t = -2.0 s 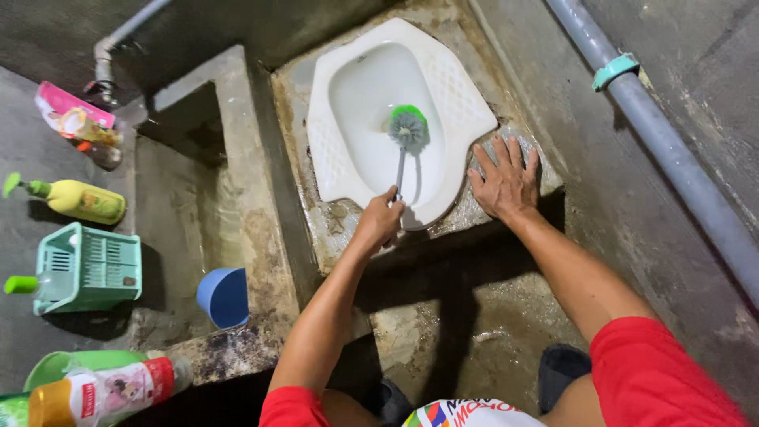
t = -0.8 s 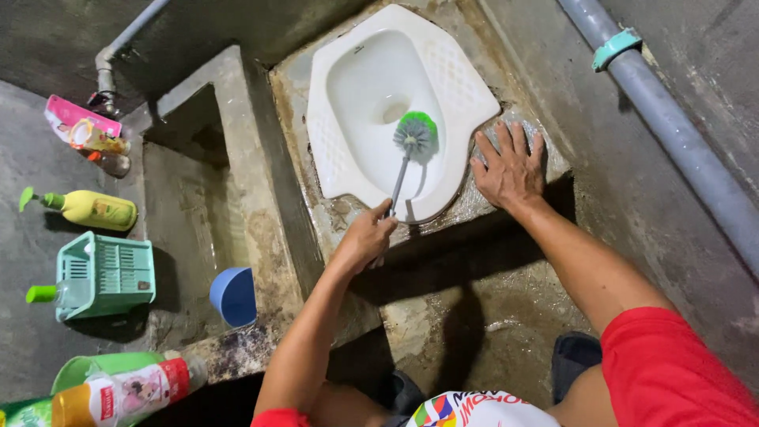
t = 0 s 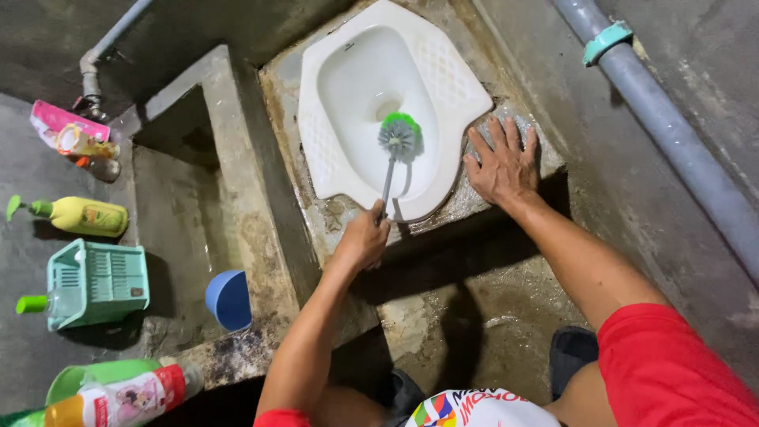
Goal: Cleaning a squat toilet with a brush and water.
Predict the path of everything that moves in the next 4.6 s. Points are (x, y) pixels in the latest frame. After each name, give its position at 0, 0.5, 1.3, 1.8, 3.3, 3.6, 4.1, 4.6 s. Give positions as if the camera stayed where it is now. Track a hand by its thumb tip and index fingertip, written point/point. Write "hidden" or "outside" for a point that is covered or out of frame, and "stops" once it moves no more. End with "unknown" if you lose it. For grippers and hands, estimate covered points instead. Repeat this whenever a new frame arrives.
green and grey toilet brush: (393, 160) (389, 172) (388, 172) (390, 180) (284, 198) (281, 172) (296, 202) (287, 180)
left hand: (386, 220)/(385, 205) (385, 233)/(384, 216) (396, 213)/(403, 213) (397, 224)/(403, 216) (259, 220)/(252, 202) stops
right hand: (468, 159)/(473, 128) (468, 156)/(472, 127) (445, 158)/(450, 135) (407, 207)/(406, 191) (337, 250)/(324, 220) (329, 222)/(320, 192) (356, 257)/(340, 226) (339, 228)/(330, 198)

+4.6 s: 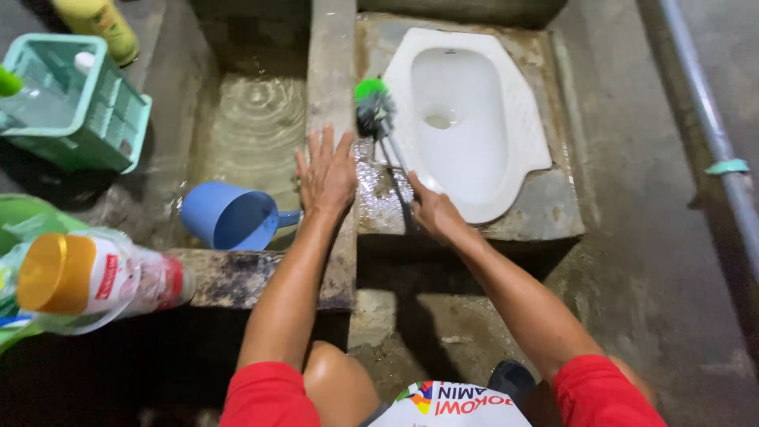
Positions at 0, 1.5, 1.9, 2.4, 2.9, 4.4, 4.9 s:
green and grey toilet brush: (387, 133) (390, 125) (398, 164) (388, 119) (391, 141) (397, 161) (389, 124)
right hand: (415, 204)/(415, 172) (428, 200)/(421, 168) (449, 239)/(438, 206) (430, 193)/(419, 164) (439, 220)/(430, 185) (446, 236)/(436, 201) (424, 201)/(419, 168)

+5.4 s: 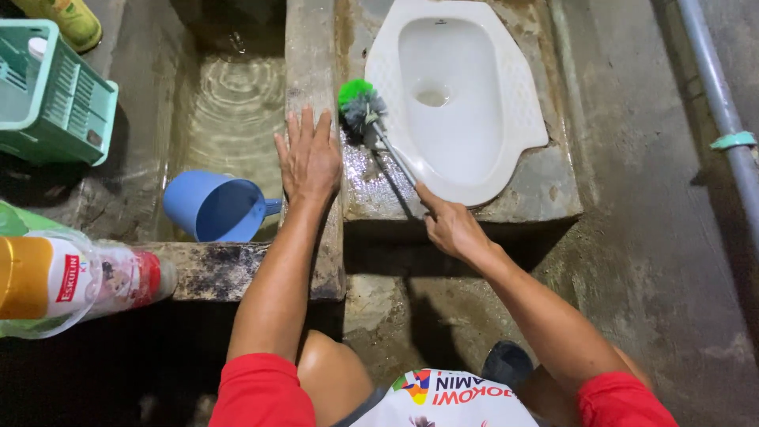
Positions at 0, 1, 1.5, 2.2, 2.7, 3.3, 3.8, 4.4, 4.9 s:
green and grey toilet brush: (379, 133) (374, 116) (381, 147) (379, 139) (374, 107) (380, 142) (381, 143) (376, 113) (381, 132)
right hand: (432, 219)/(422, 181) (417, 195)/(410, 159) (434, 227)/(421, 186) (427, 225)/(420, 187) (414, 186)/(406, 150) (432, 233)/(422, 193) (429, 226)/(418, 183) (416, 190)/(412, 156) (427, 207)/(421, 177)

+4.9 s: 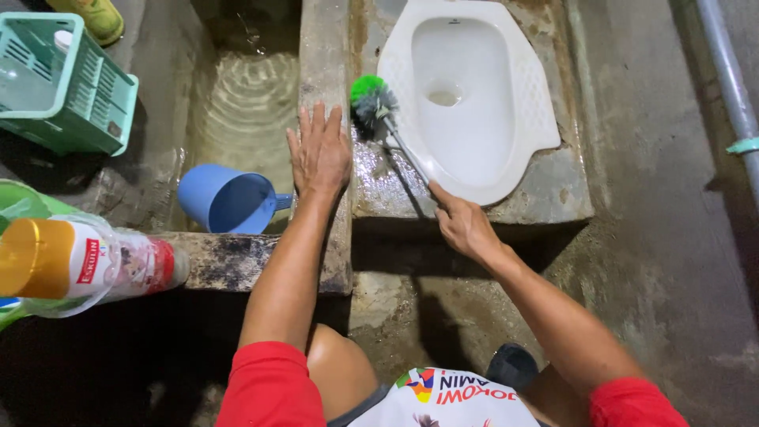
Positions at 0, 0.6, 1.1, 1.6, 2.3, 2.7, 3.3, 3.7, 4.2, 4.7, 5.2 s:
green and grey toilet brush: (391, 130) (392, 127) (384, 73) (388, 136) (390, 133) (382, 104) (392, 162) (385, 114) (386, 135) (392, 173) (387, 125)
right hand: (435, 207)/(430, 176) (441, 204)/(432, 175) (422, 146)/(415, 121) (436, 217)/(426, 179) (434, 211)/(428, 180) (424, 187)/(419, 158) (443, 255)/(436, 216) (422, 192)/(417, 162) (432, 220)/(426, 188) (444, 263)/(439, 225) (424, 204)/(418, 170)

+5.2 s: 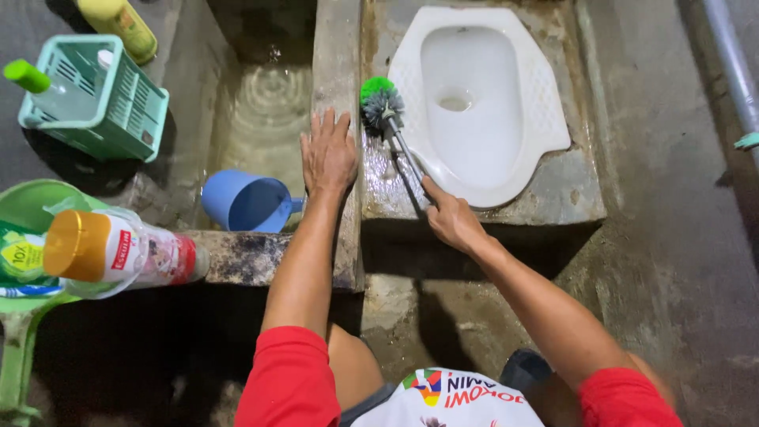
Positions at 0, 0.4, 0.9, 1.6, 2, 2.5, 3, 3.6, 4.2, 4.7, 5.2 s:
green and grey toilet brush: (395, 130) (399, 174) (396, 147) (394, 130) (398, 179) (396, 136) (391, 125) (396, 154) (396, 136) (388, 97) (395, 143)
right hand: (432, 206)/(426, 173) (448, 264)/(442, 227) (436, 228)/(432, 196) (434, 212)/(427, 178) (452, 271)/(444, 232) (441, 213)/(434, 181) (434, 202)/(425, 166) (446, 242)/(439, 207) (443, 217)/(437, 182) (421, 171)/(415, 140) (443, 229)/(436, 195)

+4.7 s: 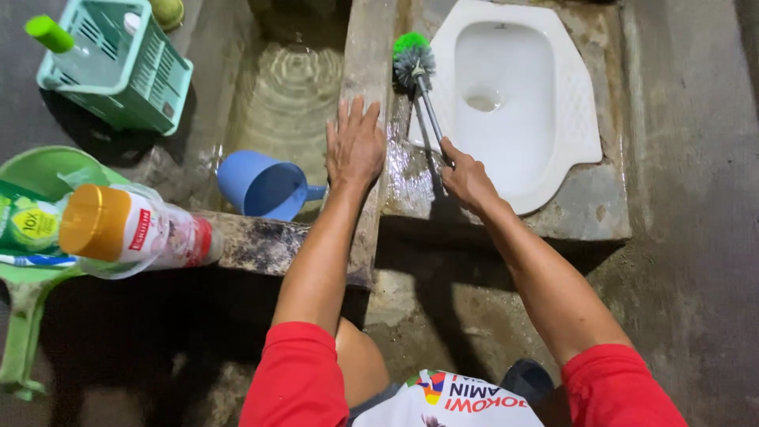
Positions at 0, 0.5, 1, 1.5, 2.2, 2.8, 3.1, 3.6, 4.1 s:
green and grey toilet brush: (422, 89) (425, 138) (428, 126) (438, 85) (439, 89) (436, 123) (434, 102) (439, 108) (440, 134)
right hand: (448, 170)/(444, 137) (466, 233)/(461, 197) (463, 213)/(460, 180) (459, 171)/(459, 140) (459, 176)/(460, 144) (464, 207)/(465, 174) (457, 188)/(458, 155) (464, 192)/(464, 159) (475, 223)/(474, 188)

